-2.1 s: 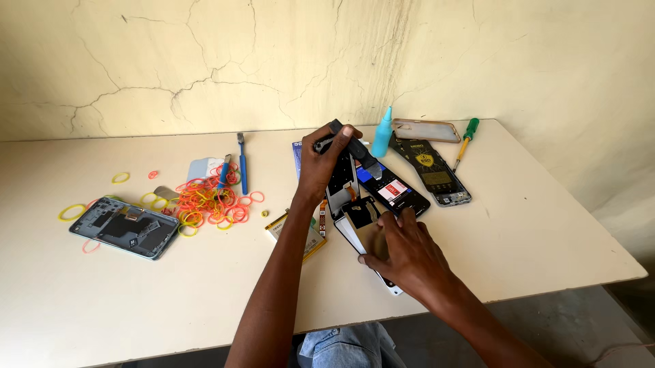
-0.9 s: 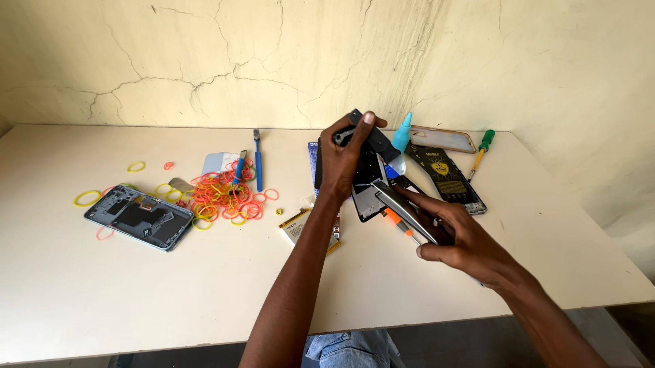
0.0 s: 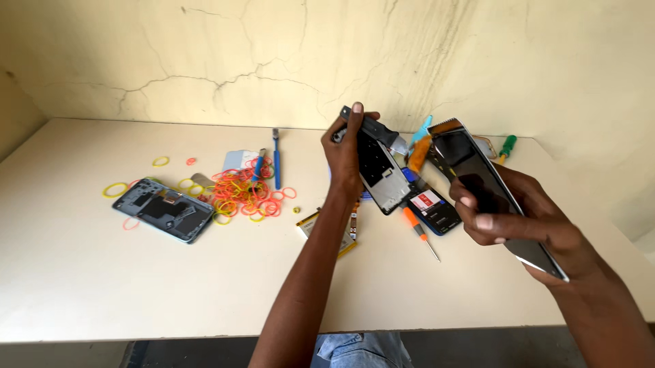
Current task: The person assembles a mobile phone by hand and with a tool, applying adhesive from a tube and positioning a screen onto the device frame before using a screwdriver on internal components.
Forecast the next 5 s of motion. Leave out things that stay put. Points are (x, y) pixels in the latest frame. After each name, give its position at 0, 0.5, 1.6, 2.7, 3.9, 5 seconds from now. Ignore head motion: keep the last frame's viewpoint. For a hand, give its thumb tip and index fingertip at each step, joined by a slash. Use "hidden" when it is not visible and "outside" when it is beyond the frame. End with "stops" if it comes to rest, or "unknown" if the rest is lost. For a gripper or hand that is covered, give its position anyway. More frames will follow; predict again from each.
black and silver phone frame: (380, 174) (284, 150) (333, 164) (383, 142) (351, 158) (369, 166)
black-handled blade tool: (375, 130) (251, 107) (343, 107) hidden (464, 183) (464, 183)
white-edged phone screen with flex cable: (489, 196) (349, 79) (238, 136) stops
blue smartphone with lit screen: (428, 204) (428, 204) (428, 204) (428, 204) (428, 188) (534, 185)
left hand: (361, 103)/(376, 118) (220, 92)/(241, 106) (283, 105)/(321, 108) (336, 118)/(360, 110) (335, 121)/(349, 118) (352, 131)/(373, 122)
right hand: (477, 223)/(467, 204) (339, 65)/(337, 78) (353, 124)/(350, 107) (415, 139)/(402, 134) (419, 225)/(440, 179) (510, 176)/(529, 156)

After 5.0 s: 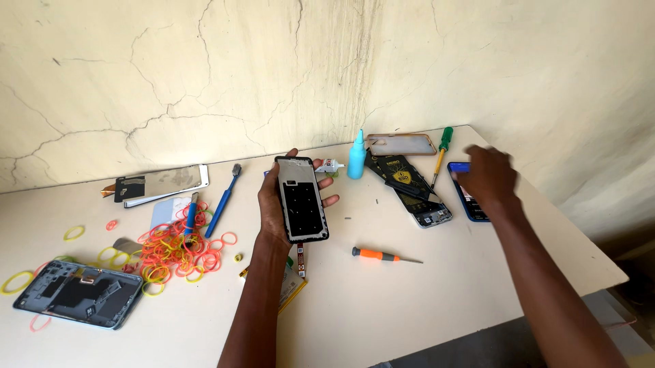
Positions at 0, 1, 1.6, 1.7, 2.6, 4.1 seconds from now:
black and silver phone frame: (302, 198) (314, 212) (312, 212) (312, 212) (314, 229) (316, 232)
clear phone case with brown rim: (401, 144) (427, 164) (412, 166) stops
black tweezers: hidden hidden (419, 95) (454, 109) (354, 187) (358, 192)
left hand: (274, 165)/(298, 150) (281, 167)/(322, 161) (278, 168)/(312, 163) (277, 169)/(310, 165) (318, 186)/(316, 177) (322, 188)/(322, 180)
right hand: (456, 174)/(469, 151) (394, 145)/(383, 138) (419, 118)/(415, 113) (422, 126)/(426, 116) (327, 187)/(329, 179) (331, 187)/(334, 186)

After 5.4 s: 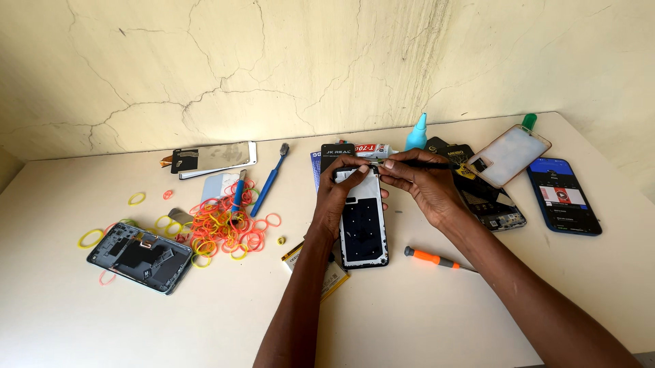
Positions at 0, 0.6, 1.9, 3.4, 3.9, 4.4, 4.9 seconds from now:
black and silver phone frame: (361, 220) (361, 218) (367, 220) (375, 213) stops
black tweezers: (418, 165) (403, 173) (416, 171) (401, 183) (412, 178) stops
left hand: (368, 166)/(367, 166) (353, 153)/(361, 159) (370, 166)/(370, 164) stops
right hand: (392, 164)/(391, 162) (389, 158)/(375, 151) (387, 166)/(385, 161) (375, 170)/(377, 164) (379, 170)/(380, 165) stops

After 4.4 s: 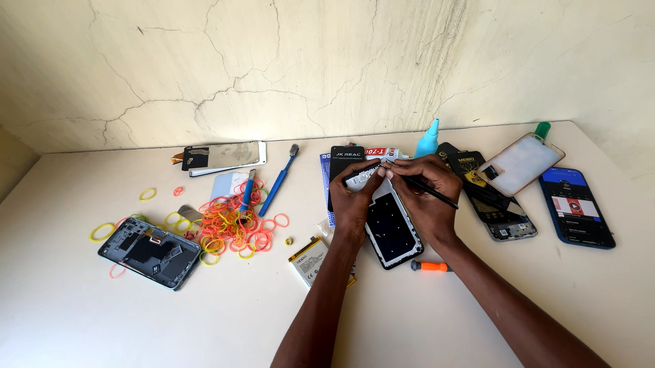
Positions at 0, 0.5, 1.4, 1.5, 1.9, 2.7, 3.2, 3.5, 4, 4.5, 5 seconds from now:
black and silver phone frame: (388, 220) (389, 219) (387, 223) (386, 223) (380, 225) (377, 226) (376, 226) (378, 228) stops
black tweezers: (423, 187) (422, 187) (427, 184) (426, 186) (433, 179) (439, 178) (438, 182) (433, 182) (433, 181) (426, 178) (421, 180)
left hand: (385, 172)/(379, 165) (384, 171)/(379, 166) (389, 172)/(385, 167) (389, 173)/(385, 168) (390, 176)/(389, 171) (382, 174)/(385, 173) (384, 178)/(386, 172) (392, 183)/(389, 175) (396, 187)/(390, 176) (394, 189)/(392, 177) (400, 192)/(396, 181)

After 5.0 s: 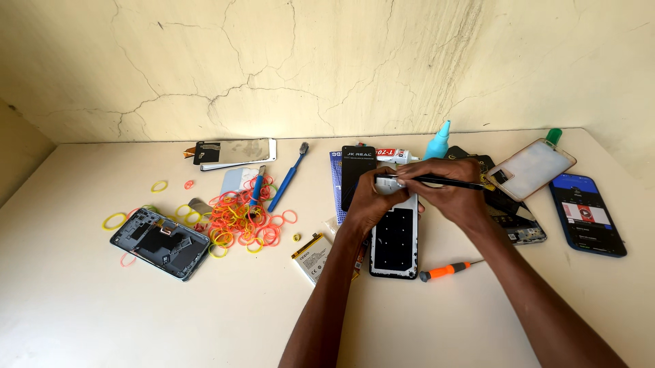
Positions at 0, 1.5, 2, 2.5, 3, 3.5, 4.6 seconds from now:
black tweezers: (435, 180) (428, 177) (449, 177) (443, 180) (441, 182) (434, 189) (434, 191)
left hand: (413, 192)/(408, 180) (415, 193)/(411, 175) (411, 185)/(410, 174) (383, 156)/(422, 177) (382, 165)/(417, 180) stops

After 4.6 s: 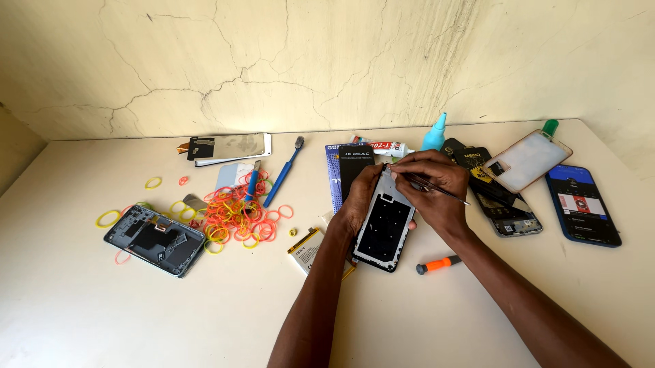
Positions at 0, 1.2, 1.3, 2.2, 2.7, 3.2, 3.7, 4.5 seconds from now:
black tweezers: (430, 186) (434, 189) (431, 186) (425, 196) (430, 191) (427, 192) (416, 210) (418, 202)
left hand: (380, 162)/(409, 177) (378, 165)/(408, 183) (380, 164)/(412, 185) (376, 161)/(406, 178) (377, 161)/(404, 178) (376, 161)/(402, 178) (370, 161)/(406, 163) (370, 155)/(402, 158)
right hand: (396, 177)/(395, 166) (399, 182)/(399, 180) (394, 182)/(395, 179) (391, 184)/(391, 181) (390, 185)/(392, 182) (390, 186)/(391, 182) (383, 199)/(384, 197) (378, 202)/(378, 200)

